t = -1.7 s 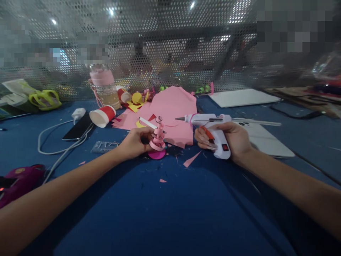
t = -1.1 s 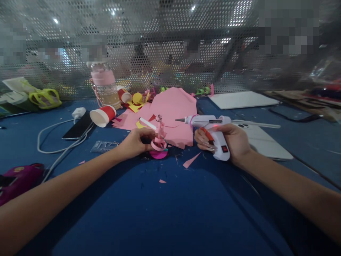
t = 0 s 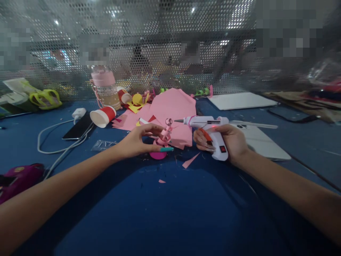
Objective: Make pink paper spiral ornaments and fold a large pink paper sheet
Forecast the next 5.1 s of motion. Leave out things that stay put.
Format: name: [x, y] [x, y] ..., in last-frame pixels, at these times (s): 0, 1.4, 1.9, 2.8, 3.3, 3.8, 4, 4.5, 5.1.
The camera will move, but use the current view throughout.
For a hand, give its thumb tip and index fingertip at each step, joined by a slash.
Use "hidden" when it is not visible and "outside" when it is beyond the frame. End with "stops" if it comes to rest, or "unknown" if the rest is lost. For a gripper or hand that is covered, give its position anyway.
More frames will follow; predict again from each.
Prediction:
pink paper spiral ornament with magenta base: [163, 141] [155, 141] [154, 140] [149, 140] stops
white hot glue gun: [207, 127] [207, 127] [207, 127] [207, 127] [207, 127] [206, 133] [195, 146] [183, 148] [183, 147]
left hand: [165, 150]/[166, 132] [164, 142]/[168, 132] [165, 142]/[166, 129] [157, 138]/[159, 134] [155, 138]/[156, 134] [156, 134]/[160, 131] [156, 135]/[161, 134] stops
right hand: [211, 131]/[207, 136] [210, 131]/[207, 136] [211, 131]/[206, 134] [211, 130]/[206, 134] [210, 131]/[205, 136] [210, 136]/[209, 147] [198, 151]/[198, 161] [183, 153]/[185, 160] [181, 154]/[181, 159]

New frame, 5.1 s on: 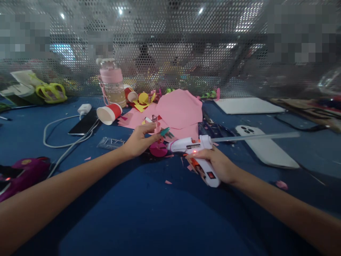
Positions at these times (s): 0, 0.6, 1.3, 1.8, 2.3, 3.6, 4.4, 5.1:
pink paper spiral ornament with magenta base: [157, 138] [158, 137] [158, 137] [149, 122] [123, 103] [156, 130] [157, 131] [158, 132]
white hot glue gun: [195, 149] [196, 149] [197, 150] [202, 143] [160, 147] [101, 136] stops
left hand: [165, 135]/[169, 134] [164, 135]/[167, 137] [164, 135]/[169, 135] [156, 118]/[155, 125] [130, 95]/[128, 99] [158, 115]/[153, 120] [162, 125]/[160, 130] [162, 125]/[159, 131]
right hand: [189, 155]/[189, 160] [190, 156]/[188, 158] [192, 156]/[191, 160] [200, 148]/[197, 159] [161, 158]/[162, 153] [184, 141]/[165, 132] [185, 139]/[163, 131] [183, 139]/[174, 134]

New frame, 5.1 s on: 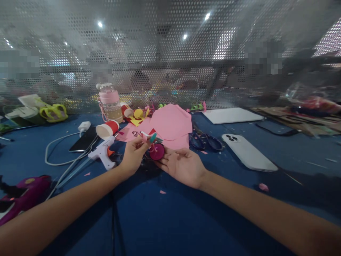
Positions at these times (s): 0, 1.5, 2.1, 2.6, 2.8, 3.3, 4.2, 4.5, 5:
pink paper spiral ornament with magenta base: [152, 146] [155, 143] [151, 149] [151, 150] [151, 151] [151, 151] [150, 152] [153, 148] [161, 137]
left hand: [155, 140]/[153, 145] [154, 141]/[154, 128] [155, 142]/[158, 141] [158, 143]/[158, 145] [159, 144]/[157, 147] [159, 145]/[158, 146] [157, 143]/[161, 140] [158, 146]/[160, 132] [165, 158]/[153, 124]
right hand: [174, 152]/[167, 148] [165, 153]/[165, 148] [161, 158]/[157, 149] [159, 162]/[153, 147] [158, 164]/[152, 149] [159, 164]/[153, 148] [162, 163]/[155, 151] [164, 161]/[157, 148] [168, 151]/[162, 141]

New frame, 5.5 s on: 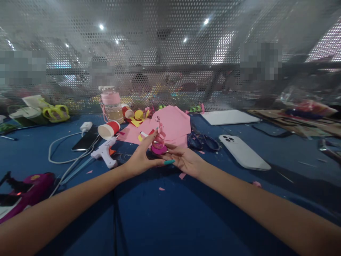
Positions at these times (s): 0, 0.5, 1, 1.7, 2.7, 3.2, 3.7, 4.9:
pink paper spiral ornament with magenta base: [159, 139] [160, 142] [160, 141] [165, 132] [157, 118] [178, 110] [205, 111] hidden
left hand: [168, 162]/[161, 131] [169, 162]/[162, 131] [168, 161]/[162, 132] [161, 163]/[161, 138] [165, 185]/[154, 183] [166, 183]/[153, 181] [166, 180]/[154, 180] [164, 179]/[155, 180]
right hand: [166, 152]/[160, 142] [165, 154]/[157, 142] [165, 152]/[159, 141] [170, 146]/[168, 138] [161, 128]/[156, 119] [180, 119]/[179, 110] [202, 118]/[204, 111] unknown

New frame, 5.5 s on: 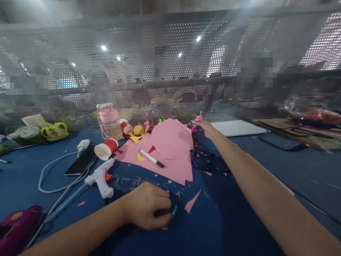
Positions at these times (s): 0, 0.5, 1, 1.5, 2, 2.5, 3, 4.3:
right hand: [192, 122]/[193, 123] [190, 124]/[193, 126] [190, 124]/[192, 125] [188, 127]/[192, 126] [190, 129]/[193, 129] [192, 124]/[192, 125] [191, 123]/[191, 122] [190, 132]/[191, 126]

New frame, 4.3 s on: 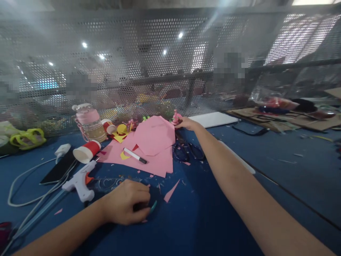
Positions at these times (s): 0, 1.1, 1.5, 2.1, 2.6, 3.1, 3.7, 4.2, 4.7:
pink paper spiral ornament with magenta base: [177, 118] [171, 124] [171, 124] [171, 124] [171, 124] [171, 119] [166, 121] [152, 168] [151, 169]
white marker with black cap: [135, 156] [135, 156] [132, 164] [125, 163] [144, 154] [140, 155] stops
large pink polygonal paper sheet: [155, 135] [155, 135] [149, 143] [144, 147] stops
left hand: [148, 208]/[138, 212] [151, 214]/[144, 214] [151, 214]/[145, 213] [150, 213]/[143, 215] [151, 211]/[143, 214] [150, 210]/[143, 215] [141, 179]/[138, 186] [145, 179]/[137, 158] [146, 179]/[143, 156]
right hand: [172, 128]/[173, 123] [133, 175]/[128, 158] [134, 175]/[124, 164] [138, 170]/[126, 159] [147, 162]/[141, 156] [164, 119]/[172, 114] [164, 113]/[167, 117] [157, 168]/[155, 165] [157, 170]/[155, 166]

